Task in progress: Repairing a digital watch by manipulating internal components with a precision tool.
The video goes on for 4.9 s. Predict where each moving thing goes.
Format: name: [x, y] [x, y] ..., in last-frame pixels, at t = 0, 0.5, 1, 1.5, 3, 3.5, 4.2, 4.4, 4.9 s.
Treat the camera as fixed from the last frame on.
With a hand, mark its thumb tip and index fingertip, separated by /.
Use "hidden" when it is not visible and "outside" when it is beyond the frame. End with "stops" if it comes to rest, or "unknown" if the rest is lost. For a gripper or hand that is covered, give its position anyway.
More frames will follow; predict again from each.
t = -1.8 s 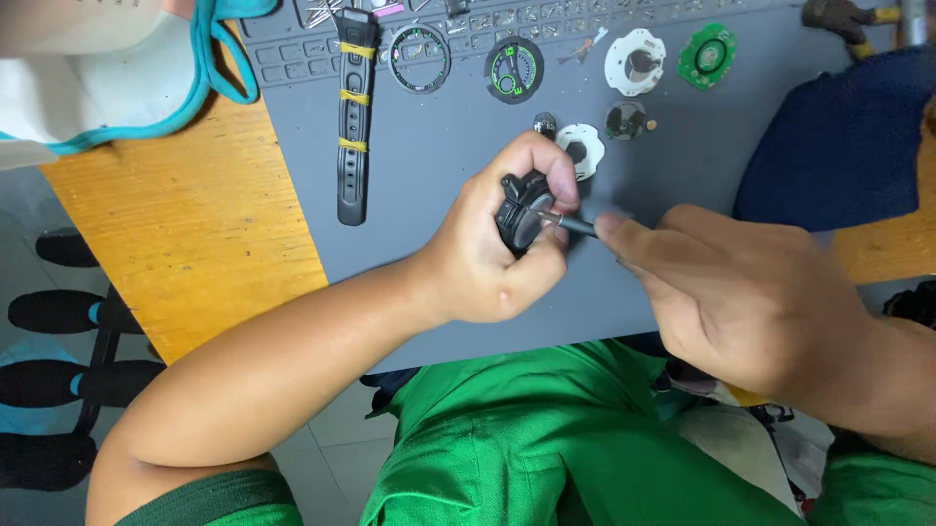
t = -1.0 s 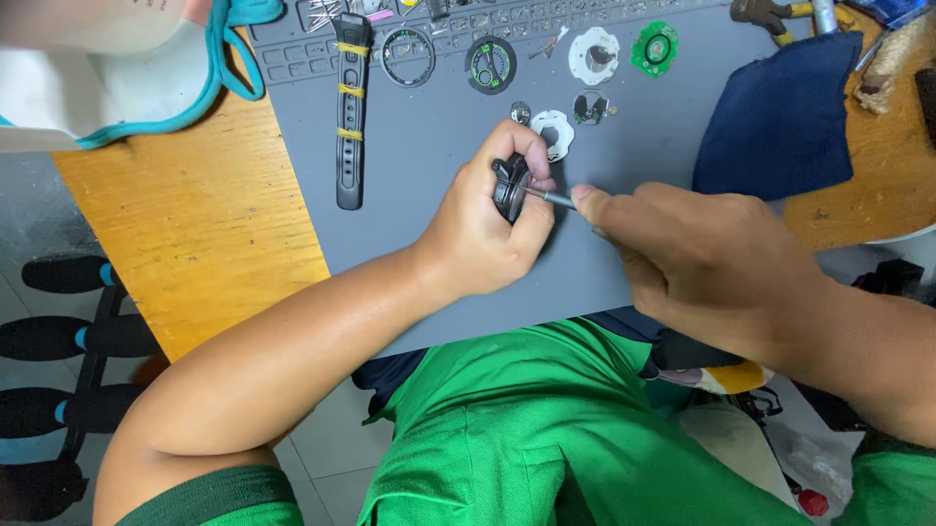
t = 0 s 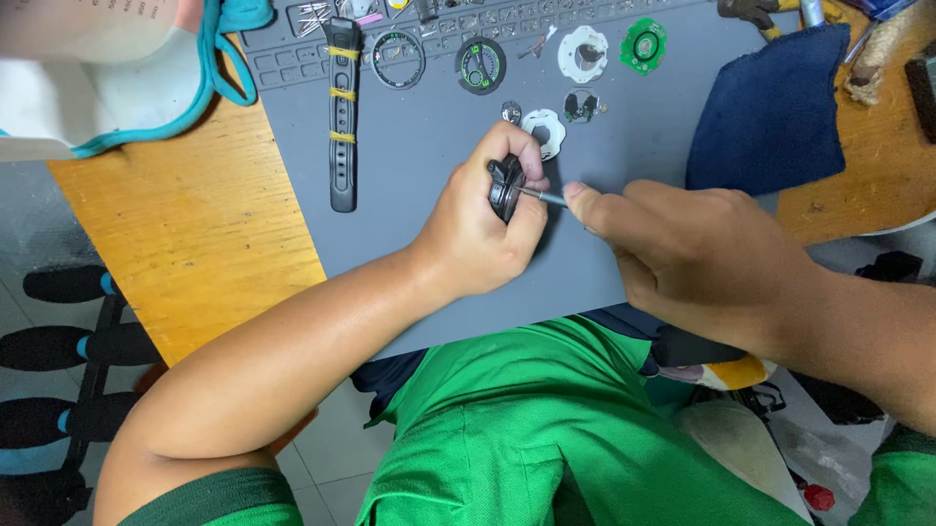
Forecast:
black digital watch case: [506, 187] [509, 179] [520, 196] [520, 197] [495, 213] [481, 199] [502, 168] [507, 171] [521, 170]
dark grey precision screwdriver: [588, 207] [614, 206] [598, 226] [593, 217] [559, 245] [548, 226] [618, 170] [696, 144] [672, 143]
left hand: [532, 188]/[533, 182] [539, 177]/[537, 173] [555, 191]/[550, 187] [546, 198]/[548, 192] [541, 191]/[524, 193] [528, 170]/[510, 181] [550, 163]/[541, 147] [555, 171]/[549, 151] [558, 176]/[565, 159]
right hand: [628, 249]/[578, 200] [606, 218]/[584, 201] [605, 234]/[598, 234] [595, 221]/[559, 230] [563, 252]/[545, 262] [561, 235]/[548, 231] [618, 185]/[624, 130] [704, 135]/[695, 123] [655, 165]/[615, 143]

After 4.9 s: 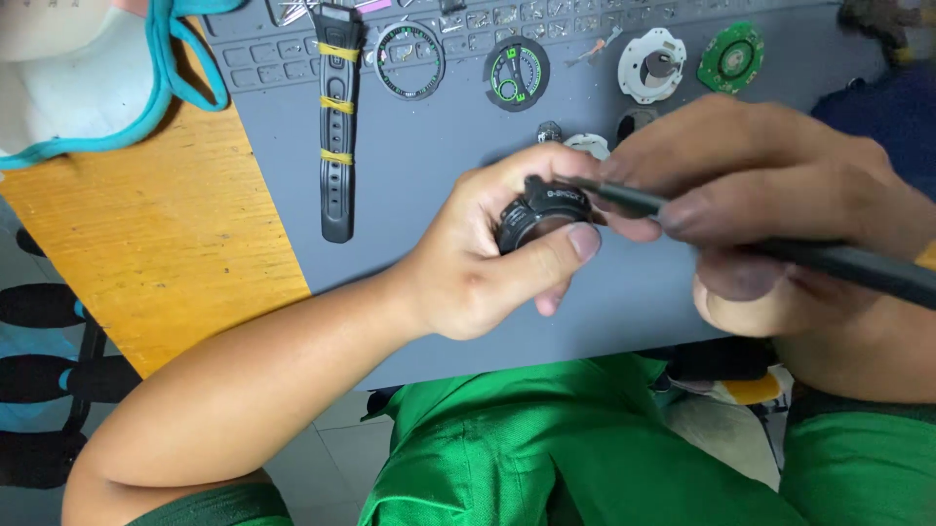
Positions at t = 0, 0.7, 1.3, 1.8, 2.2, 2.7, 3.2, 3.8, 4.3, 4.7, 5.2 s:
black digital watch case: [544, 218] [542, 226] [527, 233] [521, 227] [522, 225] [531, 217] [539, 206] [542, 220] [544, 224] [536, 228] [535, 224]
dark grey precision screwdriver: [775, 245] [763, 235] [737, 253] [725, 262] [724, 273] [718, 308] [733, 298] [785, 263] [803, 227] [795, 227] [776, 272]
left hand: [594, 234]/[604, 208] [586, 261]/[537, 215] [577, 263]/[525, 229] [575, 253]/[528, 232] [576, 253]/[527, 226] [581, 241]/[528, 218] [583, 230]/[545, 213] [583, 242]/[547, 224] [587, 245]/[543, 230] [582, 250]/[539, 233] [581, 246]/[534, 227]
right hand: [745, 274]/[685, 221] [748, 264]/[699, 218] [716, 287]/[679, 235] [696, 294]/[666, 235] [683, 301]/[661, 245] [647, 281]/[644, 256] [648, 249]/[646, 244] [678, 221]/[659, 241] [692, 216]/[676, 231] [687, 209]/[678, 225] [688, 248]/[657, 238]

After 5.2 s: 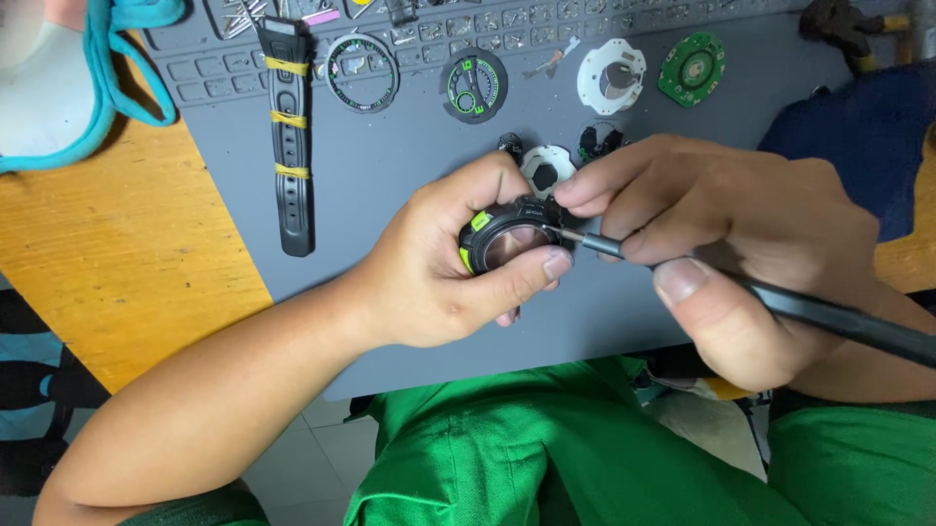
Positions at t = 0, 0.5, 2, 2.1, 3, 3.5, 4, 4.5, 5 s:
black digital watch case: [513, 238] [517, 234] [551, 256] [553, 256] [534, 199] [535, 181] [534, 183] [542, 182] [553, 185]
dark grey precision screwdriver: [760, 295] [754, 311] [756, 271] [761, 276] [786, 300] [728, 297] [741, 292] [770, 242] [786, 258]
left hand: [561, 261]/[512, 241] [561, 254]/[524, 226] [543, 292]/[543, 250] [544, 299]/[540, 253] [523, 251]/[526, 205] [500, 217]/[516, 163] [506, 223]/[537, 179] [520, 211]/[554, 174] [544, 209]/[571, 180]
right hand: [668, 269]/[638, 254] [662, 279]/[632, 269] [613, 257]/[675, 224] [618, 259]/[681, 230] [735, 275]/[671, 236] [649, 273]/[624, 240] [671, 269]/[634, 230] [649, 226]/[646, 205] [641, 217]/[650, 230]

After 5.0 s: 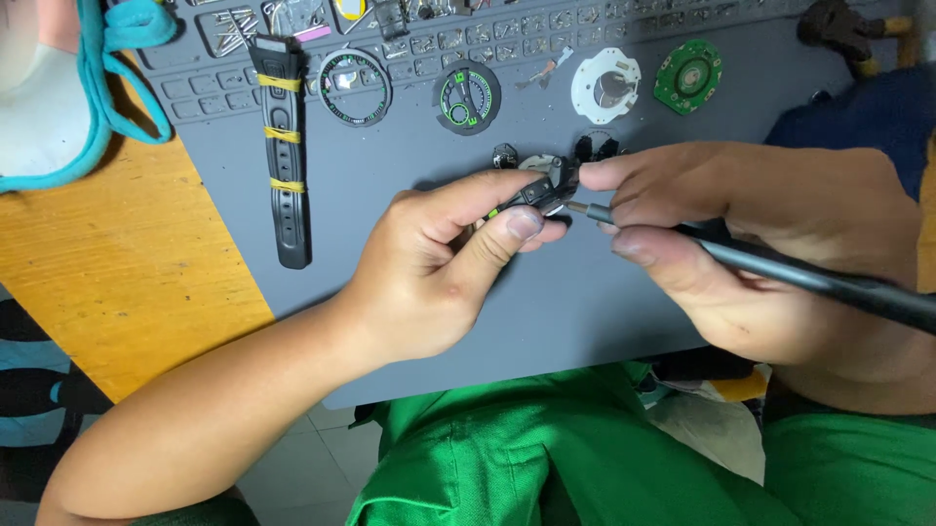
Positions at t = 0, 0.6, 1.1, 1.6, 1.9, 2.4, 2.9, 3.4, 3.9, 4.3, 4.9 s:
black digital watch case: [538, 193] [529, 190] [523, 185] [518, 179] stops
dark grey precision screwdriver: [760, 263] [662, 363] [691, 340] [669, 332] [633, 336] [620, 295] [656, 313] [662, 298] [700, 293] stops
left hand: [529, 216]/[556, 187] [521, 219]/[542, 174] [505, 215]/[531, 170] [500, 211]/[528, 168] [502, 224]/[529, 167] [493, 214]/[517, 152] [487, 204]/[523, 156] [488, 199]/[521, 160] [496, 203]/[535, 170] [496, 200]/[533, 171] [497, 202]/[529, 177]
right hand: [621, 224]/[632, 236] [581, 272]/[607, 260] [600, 271]/[614, 265] [567, 272]/[594, 246] [546, 289]/[581, 265] [581, 250]/[580, 254] [572, 267]/[587, 238] [569, 253]/[593, 207] [593, 236]/[594, 213] [591, 237]/[590, 212] [590, 236]/[599, 209]

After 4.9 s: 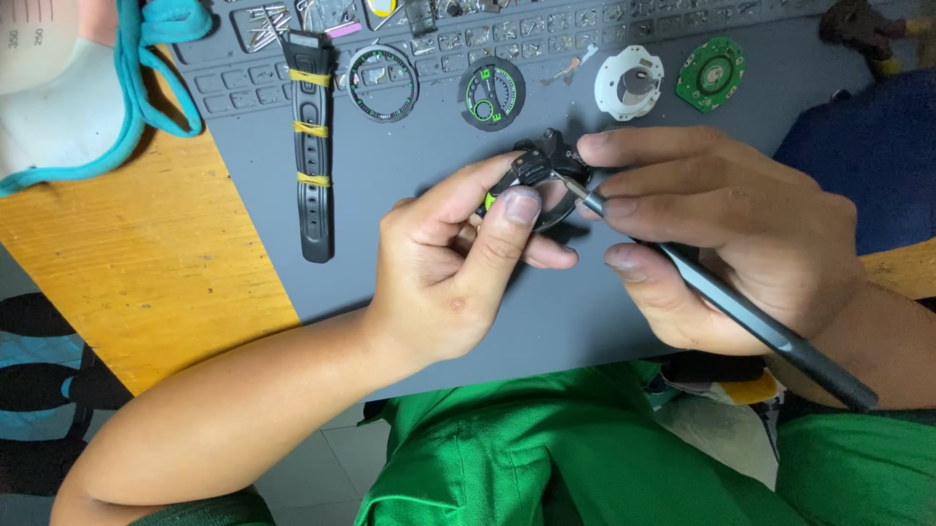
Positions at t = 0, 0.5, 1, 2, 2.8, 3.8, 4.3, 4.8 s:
black digital watch case: [541, 183] [540, 181] [540, 182] [536, 177] [547, 177] [567, 201] [572, 257] [580, 279]
dark grey precision screwdriver: [714, 291] [714, 291] [710, 293] [687, 290] [709, 297] [766, 301] [905, 123] outside
left hand: [522, 204]/[551, 180] [521, 202]/[550, 179] [522, 203]/[547, 168] [512, 199]/[543, 163] [528, 209]/[547, 158] [543, 222]/[558, 167] [538, 241]/[567, 233] [565, 265]/[576, 275]
right hand: [610, 238]/[619, 212] [613, 242]/[617, 212] [615, 245]/[616, 214] [604, 235]/[606, 216] [610, 228]/[611, 225] [675, 215]/[696, 206] outside outside

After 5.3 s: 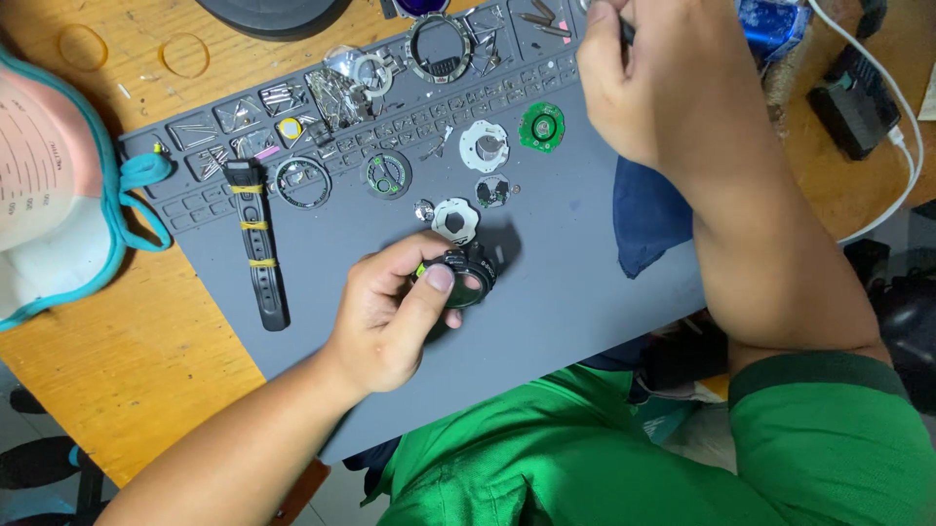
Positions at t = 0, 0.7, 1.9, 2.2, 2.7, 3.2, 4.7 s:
black digital watch case: [459, 276] [460, 268] [463, 269] [466, 265] [472, 259] [467, 261] [472, 308]
dark grey precision screwdriver: [623, 26] [606, 32] [704, 27] [753, 27] [743, 24] [734, 20] hidden
blue and silver pen: hidden hidden [652, 9] [690, 35] [729, 20] hidden hidden
left hand: [446, 272]/[466, 282] [445, 261]/[464, 278] [448, 269]/[463, 267] [451, 264]/[462, 266] [455, 257]/[469, 261] [450, 262]/[464, 263] [464, 309]/[483, 317]
right hand: [601, 9]/[623, 35] [578, 16]/[585, 23] [646, 23]/[692, 5] outside/[760, 25] [719, 38]/outside [683, 6]/[733, 12] unknown

